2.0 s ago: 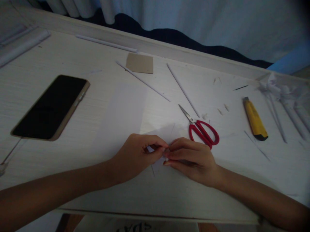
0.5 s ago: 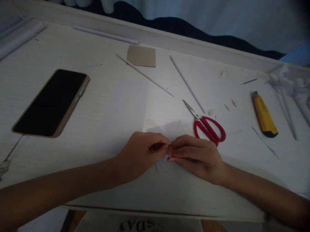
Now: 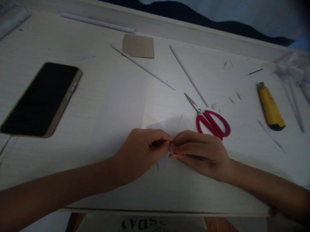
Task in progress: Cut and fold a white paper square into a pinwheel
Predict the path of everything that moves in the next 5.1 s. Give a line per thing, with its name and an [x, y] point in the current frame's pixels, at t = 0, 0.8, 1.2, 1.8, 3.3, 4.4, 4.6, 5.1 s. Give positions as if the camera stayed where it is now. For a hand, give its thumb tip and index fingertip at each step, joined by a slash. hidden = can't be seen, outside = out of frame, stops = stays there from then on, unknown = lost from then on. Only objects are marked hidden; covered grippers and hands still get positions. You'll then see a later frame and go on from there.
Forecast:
white paper square (partly folded pinwheel): [168, 142] [170, 141] [171, 143] [171, 144] [172, 144] [173, 146] [173, 145] [174, 143]
left hand: [167, 145]/[173, 144] [173, 152]/[176, 138] [182, 165]/[179, 141] [182, 161]/[179, 147] [178, 151]/[177, 145] [173, 146]/[177, 142] [171, 148]/[177, 141] [175, 150]/[177, 145]
right hand: [176, 159]/[172, 157] [177, 161]/[176, 151] [179, 159]/[180, 150] [179, 164]/[180, 153] [179, 165]/[178, 155] [182, 163]/[178, 156] [183, 160]/[180, 154] [185, 161]/[181, 159]

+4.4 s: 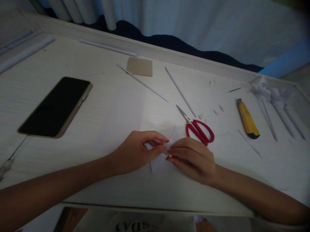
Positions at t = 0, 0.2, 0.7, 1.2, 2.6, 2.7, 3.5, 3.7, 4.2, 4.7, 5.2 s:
left hand: [165, 148]/[168, 145] [163, 149]/[168, 144] [166, 151]/[168, 148] [164, 149]/[169, 149] [163, 152]/[169, 149] [163, 152]/[169, 149] [165, 152]/[170, 149] [165, 152]/[170, 149] [164, 152]/[170, 151] [165, 148]/[168, 153] [164, 148]/[168, 152]
right hand: [172, 162]/[168, 155] [172, 160]/[170, 154] [174, 160]/[170, 157] [173, 162]/[170, 160] [171, 162]/[171, 162] [171, 162]/[171, 162] [171, 164]/[171, 164] [170, 162]/[170, 163] stops

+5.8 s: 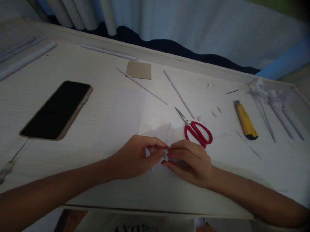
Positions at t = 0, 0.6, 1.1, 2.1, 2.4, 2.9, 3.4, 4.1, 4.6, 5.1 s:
left hand: [164, 154]/[168, 152] [169, 165]/[169, 152] [169, 164]/[169, 151] [169, 173]/[168, 158] [170, 173]/[169, 157] [170, 173]/[169, 156] [169, 168]/[168, 153] [169, 167]/[166, 147] [169, 168]/[165, 149] [170, 172]/[165, 152]
right hand: [167, 165]/[168, 158] [168, 164]/[173, 155] [168, 165]/[164, 160] [170, 163]/[165, 160] [171, 163]/[165, 162] [171, 162]/[167, 161] [169, 158]/[169, 157] [169, 153]/[166, 151] [170, 152]/[168, 151] [170, 155]/[169, 155]

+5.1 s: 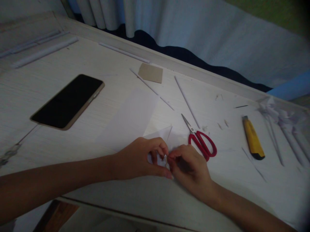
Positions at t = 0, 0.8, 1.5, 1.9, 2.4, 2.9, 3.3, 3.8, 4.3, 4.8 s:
left hand: [172, 180]/[168, 158] [172, 178]/[166, 161] [175, 178]/[167, 163] [173, 176]/[166, 164] [173, 179]/[168, 157] [171, 176]/[167, 158] [171, 171]/[167, 161] [170, 173]/[164, 162] [170, 172]/[163, 163] [169, 175]/[165, 167]
right hand: [172, 162]/[171, 162] [170, 164]/[170, 163] [171, 164]/[170, 165] [171, 164]/[170, 164] [173, 162]/[171, 162] [173, 161]/[171, 161] [172, 163]/[171, 163] [172, 166]/[170, 165] [172, 166]/[168, 166] [203, 160]/[192, 151]

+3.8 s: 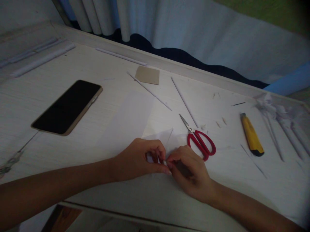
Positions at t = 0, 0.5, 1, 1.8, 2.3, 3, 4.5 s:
white paper square (partly folded pinwheel): [165, 156] [165, 157] [167, 156] [164, 160] [162, 162] [163, 161] [162, 157]
left hand: [169, 174]/[163, 163] [169, 172]/[163, 164] [169, 175]/[165, 167] [162, 174]/[163, 168] [160, 182]/[158, 175] [158, 176]/[161, 169] [161, 171]/[159, 157]
right hand: [171, 166]/[169, 166] [171, 167]/[167, 167] [202, 159]/[190, 151] [185, 180]/[175, 166] [183, 178]/[172, 172] [179, 169]/[171, 164] [171, 156]/[165, 153]

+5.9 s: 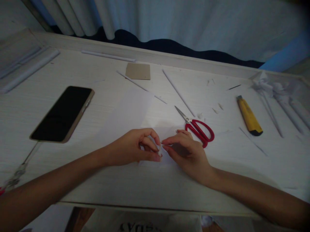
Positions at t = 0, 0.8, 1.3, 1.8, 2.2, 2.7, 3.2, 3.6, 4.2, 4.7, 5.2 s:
left hand: [163, 161]/[159, 147] [163, 160]/[161, 145] [163, 161]/[161, 145] [162, 160]/[162, 147] [162, 161]/[162, 154] stops

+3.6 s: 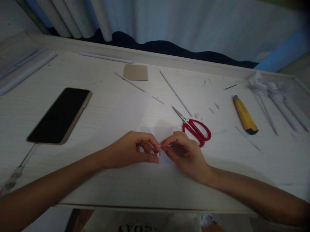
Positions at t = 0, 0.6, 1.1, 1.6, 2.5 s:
left hand: [160, 162]/[160, 155] [160, 162]/[160, 154] [160, 161]/[159, 155] [160, 161]/[159, 155] [162, 163]/[158, 147]

